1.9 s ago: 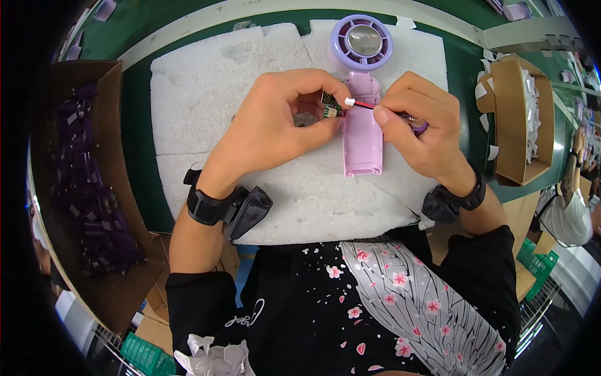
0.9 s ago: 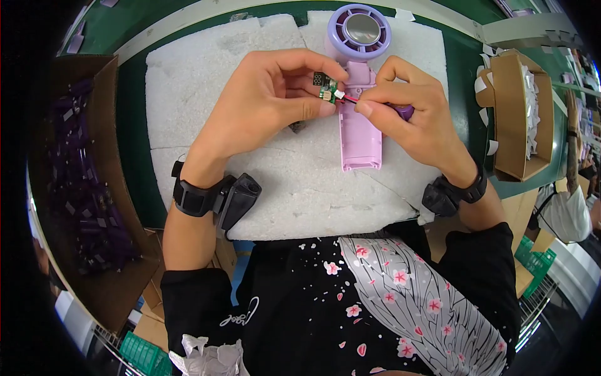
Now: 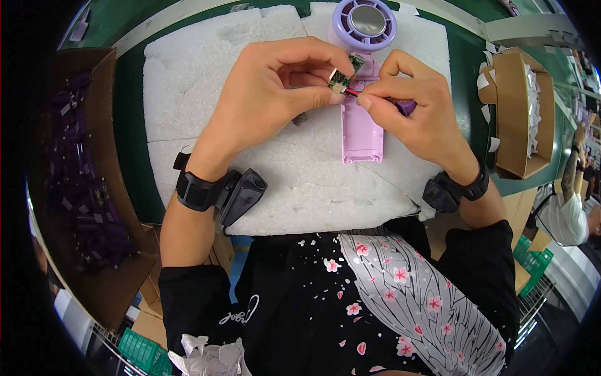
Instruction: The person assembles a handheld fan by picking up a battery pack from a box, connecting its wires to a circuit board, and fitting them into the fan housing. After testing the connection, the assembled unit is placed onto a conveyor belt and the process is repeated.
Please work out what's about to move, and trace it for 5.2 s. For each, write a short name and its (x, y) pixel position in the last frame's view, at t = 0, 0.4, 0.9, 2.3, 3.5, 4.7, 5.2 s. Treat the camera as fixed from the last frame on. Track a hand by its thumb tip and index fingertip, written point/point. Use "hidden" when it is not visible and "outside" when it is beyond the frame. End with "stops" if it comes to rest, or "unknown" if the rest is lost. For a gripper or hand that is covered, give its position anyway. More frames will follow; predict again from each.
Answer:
purple and pink handheld fan housing: (362, 80) (362, 80) (362, 80) (364, 82) (364, 77) (338, 75) (329, 71)
purple battery pack with wires: (405, 106) (404, 103) (406, 95) (416, 98) (419, 117) (380, 101) (368, 95)
small green circuit board: (346, 73) (356, 74) (364, 74) (368, 80) (365, 85) (336, 84) (327, 77)
left hand: (329, 95)/(345, 73) (335, 91)/(357, 61) (335, 90)/(351, 67) (335, 90)/(351, 64) (337, 95)/(369, 73) (315, 100)/(348, 72) (307, 91)/(336, 67)
right hand: (368, 103)/(366, 98) (370, 90)/(369, 54) (366, 90)/(369, 59) (378, 86)/(376, 63) (399, 129)/(394, 98) (395, 120)/(400, 111) (384, 108)/(390, 104)

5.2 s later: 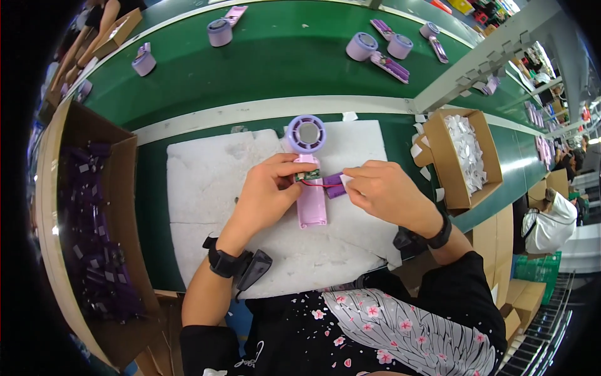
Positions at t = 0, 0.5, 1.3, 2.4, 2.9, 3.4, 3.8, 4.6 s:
purple battery pack with wires: (338, 184) (341, 181) (352, 198) (328, 210) (326, 205) (327, 203) (324, 198) (319, 196)
small green circuit board: (307, 175) (310, 172) (310, 170) (322, 170) (322, 170) (320, 168) (317, 167) (313, 165)
left hand: (293, 187)/(313, 166) (296, 187)/(315, 166) (301, 181)/(311, 157) (304, 181)/(318, 161) (303, 179)/(318, 159) (308, 174)/(316, 157) (301, 180)/(312, 157) (314, 194)/(317, 158)
right hand: (352, 192)/(355, 188) (352, 189)/(355, 184) (347, 203)/(334, 177) (343, 226)/(323, 189) (341, 227)/(336, 204) (338, 227)/(351, 211) (334, 222)/(353, 212) (328, 215)/(349, 200)

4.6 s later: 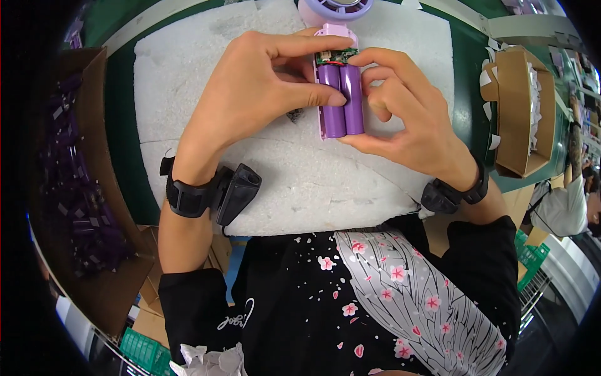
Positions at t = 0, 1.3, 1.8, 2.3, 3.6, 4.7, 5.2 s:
purple and pink handheld fan housing: (337, 53) (340, 70) (341, 71) outside outside hidden hidden
purple battery pack with wires: (340, 101) (343, 116) (346, 118) outside outside hidden hidden
small green circuit board: (336, 57) (340, 77) (337, 79) outside outside hidden hidden
small green circuit board: hidden hidden hidden hidden (356, 66) (350, 75) (320, 49)
left hand: (334, 98)/(344, 47) (340, 114)/(351, 64) (332, 111)/(351, 64) (317, 61)/(314, 7) (84, 96)/(80, 99) (339, 96)/(345, 58) (327, 70)/(327, 39)
right hand: (350, 130)/(386, 115) (352, 93)/(363, 89) (344, 118)/(350, 92) outside (416, 59)/(400, 46) (365, 88)/(378, 75) (362, 90)/(375, 78)

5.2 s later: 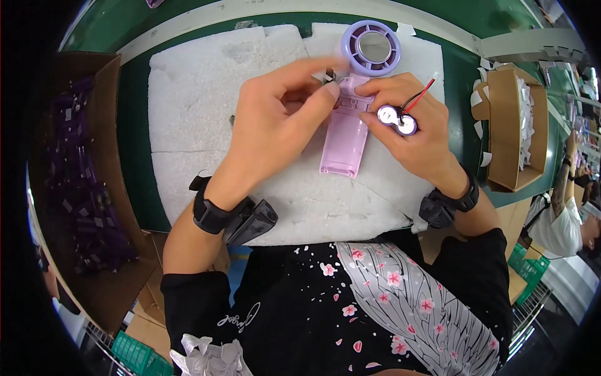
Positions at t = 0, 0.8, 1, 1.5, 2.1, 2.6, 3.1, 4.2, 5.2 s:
purple battery pack with wires: (397, 120) (380, 131) (381, 128) (378, 131) (424, 120) (408, 124) (414, 125) (406, 128) (401, 115)
small green circuit board: (330, 78) (337, 106) (340, 107) (340, 107) (342, 108) (338, 102) (340, 108) (349, 94) (368, 96)
left hand: (335, 98)/(336, 70) (336, 114)/(336, 96) (330, 125)/(332, 107) (313, 123)/(335, 112) (331, 133)/(341, 123) (353, 120)/(352, 111) (344, 128)/(354, 106) (338, 124)/(345, 87) (331, 109)/(347, 90)
right hand: (364, 116)/(376, 106) (356, 122)/(363, 115) (358, 122)/(364, 112) (357, 124)/(360, 113) (388, 119)/(395, 117) (373, 124)/(376, 122) (377, 121)/(375, 113) (369, 120)/(371, 111) (365, 108)/(369, 81)

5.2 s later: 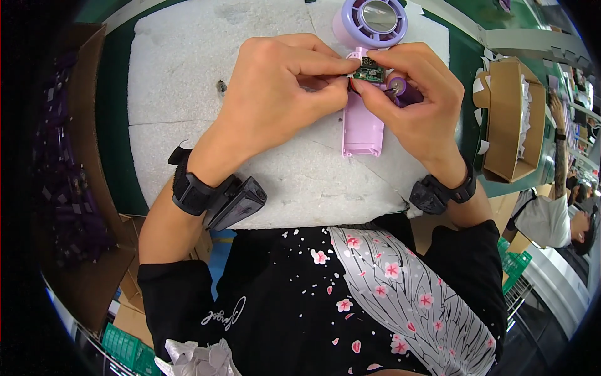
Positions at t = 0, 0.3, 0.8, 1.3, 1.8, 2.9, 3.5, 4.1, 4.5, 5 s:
purple and pink handheld fan housing: (366, 74) (366, 74) (366, 74) (367, 73) (347, 56) (340, 50) (341, 61) (339, 47) (343, 44) (341, 40)
purple battery pack with wires: (404, 91) (407, 90) (416, 93) (415, 92) (423, 96) (394, 72) (396, 88) (401, 103) (568, 83) (397, 76)
small green circuit board: (368, 70) (365, 71) (371, 74) (371, 79) (350, 63) (339, 50) (337, 65) (342, 46) (354, 41) (354, 37)
left hand: (330, 79)/(348, 61) (337, 84)/(353, 61) (342, 90)/(362, 63) (341, 80)/(368, 69) (318, 74)/(352, 52) (317, 77)/(347, 53) (322, 82)/(347, 60) (322, 72)/(340, 47) (328, 77)/(341, 46) (328, 70)/(346, 46)
right hand: (365, 82)/(373, 53) (368, 82)/(376, 59) (375, 84)/(383, 68) (376, 78)/(387, 60) (398, 114)/(381, 77) (411, 98)/(412, 88) (413, 96)/(419, 87) (375, 113)/(366, 71) (405, 179)/(361, 84) (364, 154)/(350, 85)

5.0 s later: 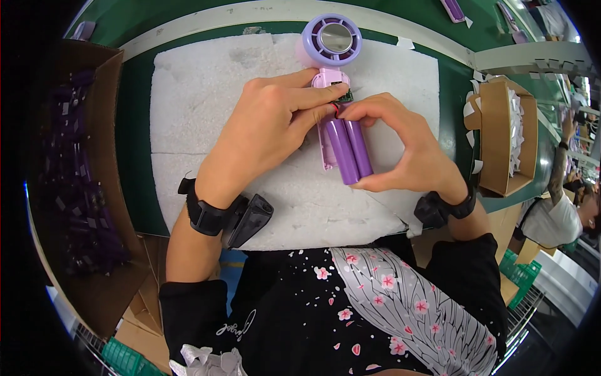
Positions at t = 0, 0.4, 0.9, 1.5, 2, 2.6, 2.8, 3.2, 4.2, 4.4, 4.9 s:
purple and pink handheld fan housing: (332, 92) (324, 97) (319, 86) (326, 120) (340, 55) outside outside outside hidden hidden hidden
purple battery pack with wires: (349, 150) (326, 150) (321, 128) (325, 172) (341, 103) outside outside outside hidden hidden hidden
purple battery pack with wires: hidden hidden hidden hidden hidden hidden (86, 87) (117, 78) (361, 80) (363, 82) (361, 108)
small green circuit board: (340, 94) (336, 98) (330, 91) (324, 134) (340, 62) outside outside outside hidden hidden hidden
left hand: (326, 108)/(342, 85) (325, 108)/(345, 87) (327, 111)/(345, 85) (351, 142)/(363, 101) (341, 111)/(346, 68) (100, 71)/(88, 73) (91, 81)/(83, 81) (109, 83)/(114, 62) (342, 90)/(358, 60) (340, 94)/(360, 66) (344, 118)/(370, 77)
right hand: (362, 182)/(346, 121) (350, 174)/(348, 132) (348, 166)/(358, 140) (365, 127)/(361, 110) (369, 112)/(369, 74) (361, 110)/(360, 96) (356, 111)/(355, 97) (365, 107)/(364, 97) (399, 79)/(392, 76) (402, 81)/(395, 85) (400, 85)/(396, 89)

